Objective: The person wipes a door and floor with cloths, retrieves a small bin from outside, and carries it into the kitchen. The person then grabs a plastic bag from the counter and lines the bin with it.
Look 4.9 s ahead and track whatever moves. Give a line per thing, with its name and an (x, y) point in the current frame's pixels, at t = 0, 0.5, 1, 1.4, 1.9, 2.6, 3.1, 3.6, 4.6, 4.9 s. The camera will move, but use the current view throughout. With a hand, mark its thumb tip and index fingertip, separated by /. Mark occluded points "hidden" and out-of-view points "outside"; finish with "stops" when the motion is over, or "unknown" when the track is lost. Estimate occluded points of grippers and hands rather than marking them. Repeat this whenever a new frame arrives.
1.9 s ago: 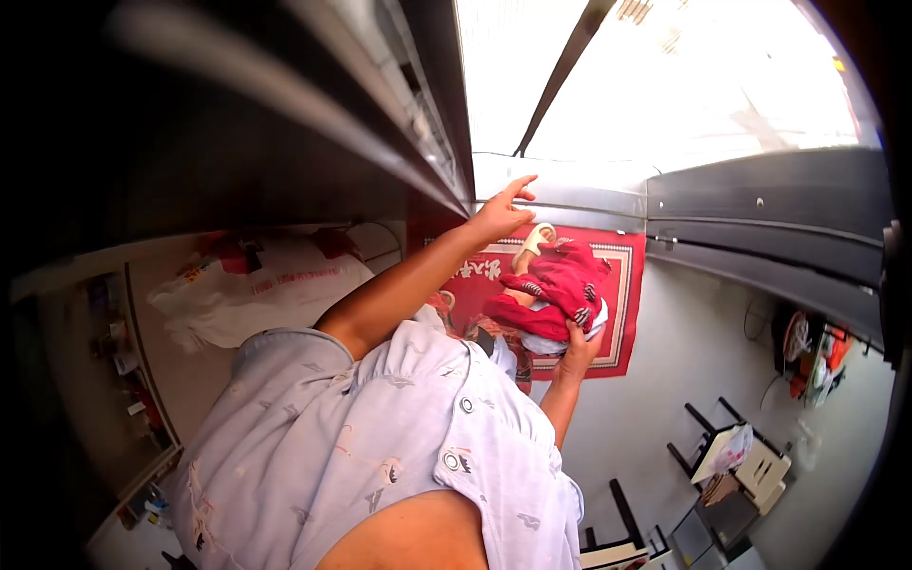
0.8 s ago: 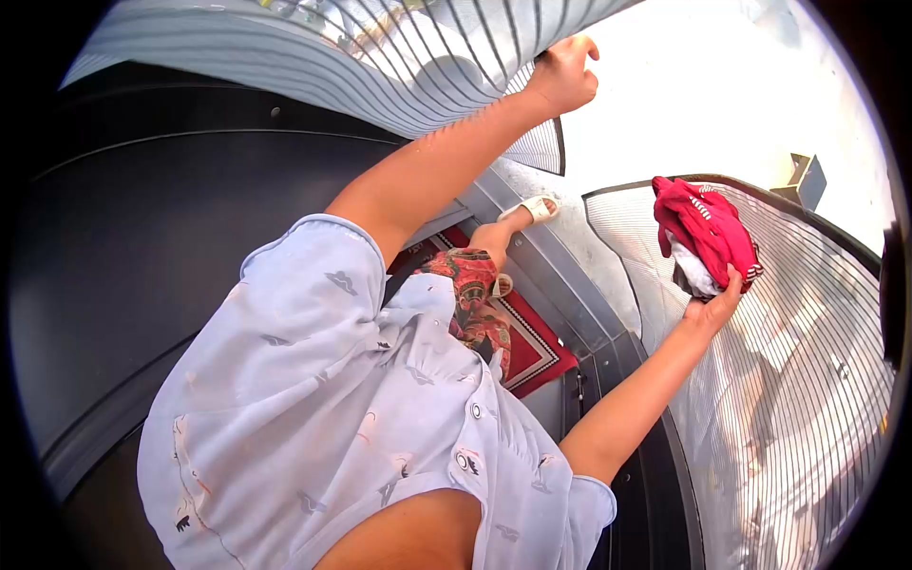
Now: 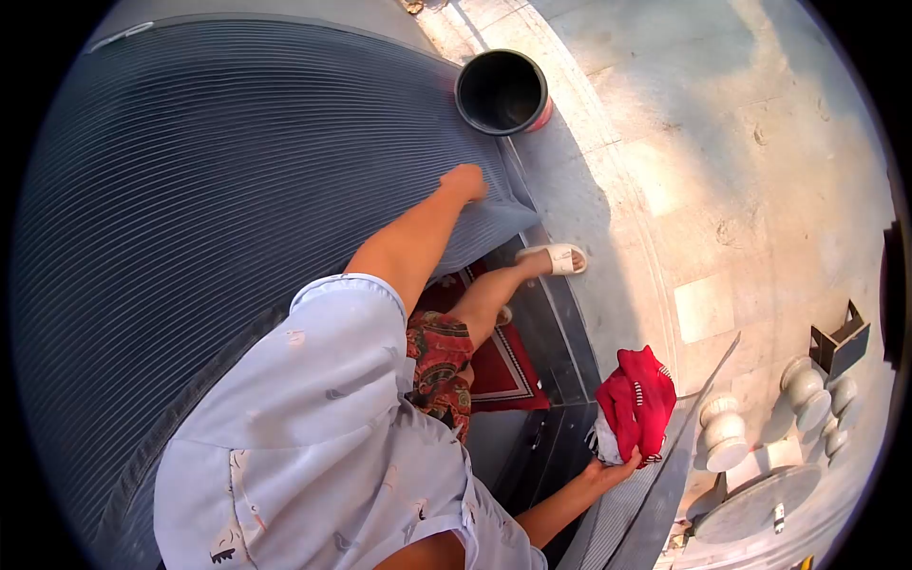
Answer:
bundle of red and grey cloths: (634, 408) (593, 389) (589, 387) (535, 456) (613, 453) (429, 451) (360, 369) (240, 243) (270, 123) (312, 123)
red patterned bin with black interior: (503, 93) (501, 94) (566, 196) (557, 307) (506, 373) (315, 366) (254, 339) (199, 267) (220, 119) (250, 115)
striped mesh door curtain panel: (256, 192) (281, 227) (281, 227) (281, 227) (281, 227) (281, 227) (281, 227) (281, 227) hidden hidden
striped mesh door curtain panel: (656, 492) (630, 414) (624, 445) (561, 529) (689, 507) (714, 423) (714, 423) (714, 423) hidden hidden
left hand: (487, 187)/(480, 183) (492, 125)/(496, 132) (529, 196)/(526, 181) (530, 281)/(530, 263) (498, 320)/(509, 302) (341, 345)/(334, 333) (290, 335)/(298, 329) (248, 281)/(255, 277) (253, 145)/(257, 146) (277, 150)/(279, 151)
right hand: (637, 449)/(642, 436) (605, 444)/(605, 434) (593, 437)/(610, 424) (598, 479)/(617, 458) (647, 471)/(662, 457) (558, 419)/(562, 402) (510, 344)/(510, 327) (372, 213)/(383, 201) (337, 143)/(351, 135) (362, 149)/(378, 141)

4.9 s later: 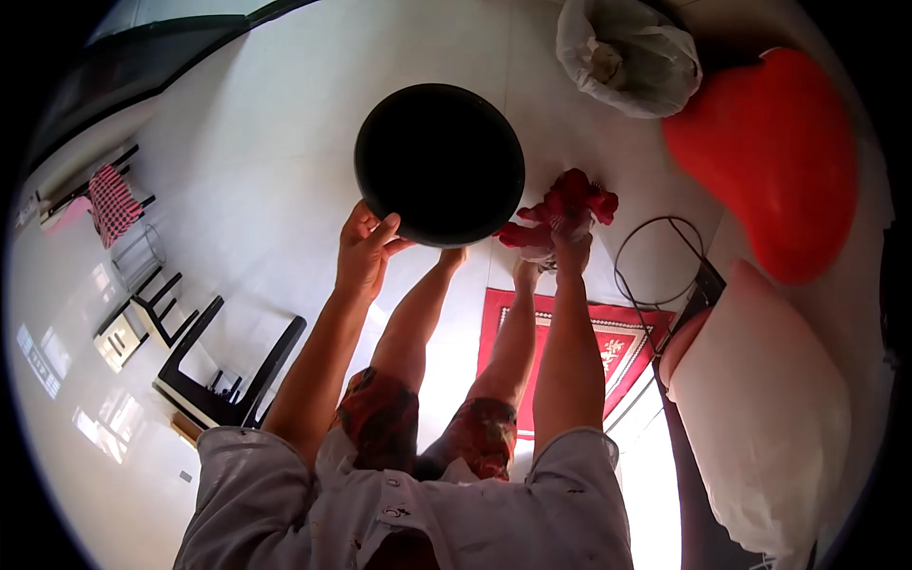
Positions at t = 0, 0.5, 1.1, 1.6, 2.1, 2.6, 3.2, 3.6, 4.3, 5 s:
bundle of red and grey cloths: (564, 214) (660, 173) (660, 173) (660, 173) (660, 173) (660, 173) (660, 173) (660, 173) (660, 173) (514, 200)
red patterned bin with black interior: (439, 165) (429, 127) (425, 134) (417, 163) (449, 162) (514, 127) (516, 127) (482, 148) (390, 232) (365, 261)
black trash can with white liner: (627, 57) (627, 57) (610, 73) (548, 101) stops
left hand: (398, 212)/(396, 206) (390, 185)/(390, 175) (384, 190)/(381, 180) (415, 208)/(403, 212) (378, 157)/(358, 124) (337, 101)/(381, 90) (349, 122)/(376, 108) (300, 197)/(313, 186) (372, 289)/(377, 277) (356, 309)/(355, 296)
right hand: (554, 232)/(582, 227) (624, 92)/(622, 98) (599, 108)/(607, 114) (496, 233)/(524, 196) (563, 174)/(559, 162) (631, 138)/(614, 122) (627, 142)/(602, 138) (524, 207)/(536, 187) (521, 237)/(535, 222) (545, 193)/(564, 180)

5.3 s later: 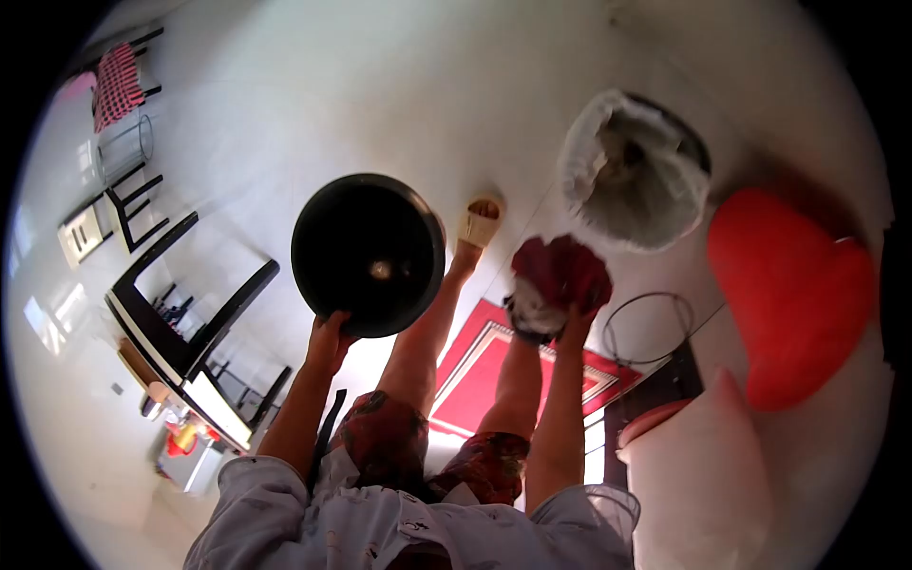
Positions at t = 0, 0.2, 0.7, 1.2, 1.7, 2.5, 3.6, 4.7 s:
bundle of red and grey cloths: (556, 285) (491, 356) hidden hidden hidden hidden (679, 38) (679, 38)
red patterned bin with black interior: (369, 255) (339, 257) (174, 176) hidden hidden hidden hidden hidden
left hand: (345, 313)/(348, 296) (315, 323)/(321, 305) (157, 266)/(169, 239) unknown
right hand: (571, 298)/(593, 285) (540, 353)/(556, 324) (508, 359)/(573, 188) unknown

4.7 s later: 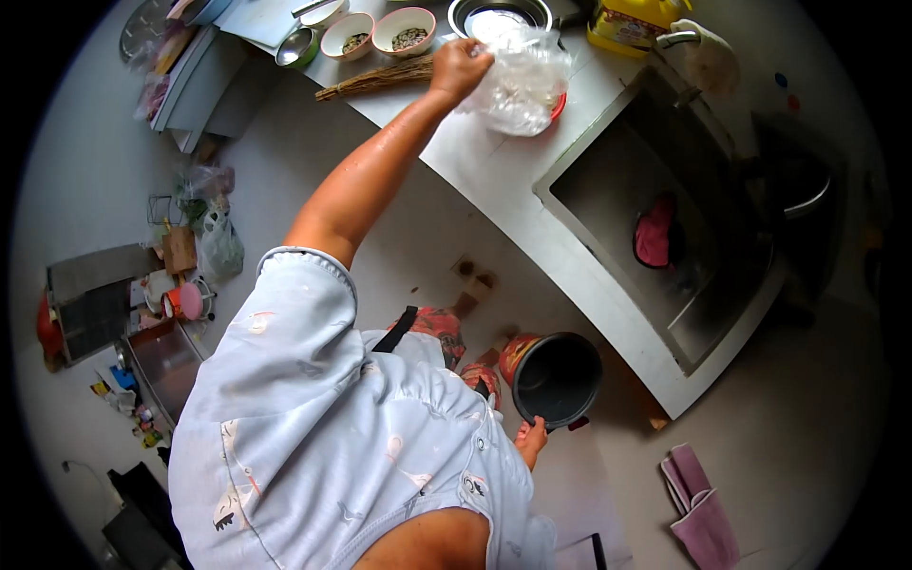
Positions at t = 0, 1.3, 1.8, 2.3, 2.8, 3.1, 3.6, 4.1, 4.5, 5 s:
red patterned bin with black interior: (553, 379) (567, 361) (553, 328) (571, 342) stops
clear plastic bag: (519, 80) (514, 339) (526, 343) (528, 334) (519, 334) (526, 348) (548, 349) (528, 339) (522, 339) (518, 338)
left hand: (490, 55)/(487, 54) (564, 332)/(570, 332) (564, 344)/(567, 342) (546, 329)/(544, 326) (535, 323)/(532, 317) (543, 314)/(545, 307) (568, 313)/(594, 287) (556, 312)/(557, 295) (532, 317)/(536, 303) (510, 297)/(512, 284)
right hand: (537, 416)/(537, 417) (544, 378)/(541, 378) (542, 355)/(543, 357) (539, 352)/(555, 356) (559, 356)/(565, 356) (560, 395)/(567, 392) (582, 406)/(589, 407) (558, 383)/(558, 381) (542, 384)/(553, 383) (537, 382)/(536, 384)

